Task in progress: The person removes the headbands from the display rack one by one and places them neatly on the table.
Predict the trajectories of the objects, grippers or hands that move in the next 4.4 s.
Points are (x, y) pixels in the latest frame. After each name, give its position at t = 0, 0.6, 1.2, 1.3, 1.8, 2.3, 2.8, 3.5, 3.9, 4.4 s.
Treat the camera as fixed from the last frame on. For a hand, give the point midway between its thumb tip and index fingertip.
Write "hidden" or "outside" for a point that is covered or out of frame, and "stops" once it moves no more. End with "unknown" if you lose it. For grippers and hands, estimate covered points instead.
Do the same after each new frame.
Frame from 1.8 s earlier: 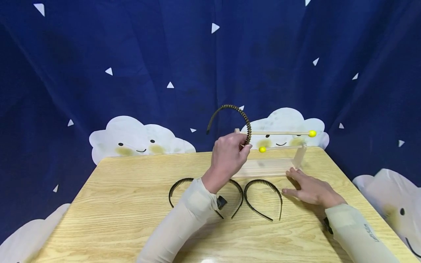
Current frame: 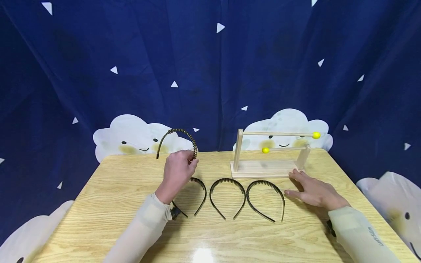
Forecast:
black toothed headband: (178, 131) (163, 137) (152, 150) (150, 152) (145, 158) (142, 167) (140, 173) (139, 178) (142, 182) (154, 192)
left hand: (198, 161) (183, 166) (173, 173) (171, 174) (165, 179) (162, 185) (164, 188) (166, 190) (164, 184) (166, 168)

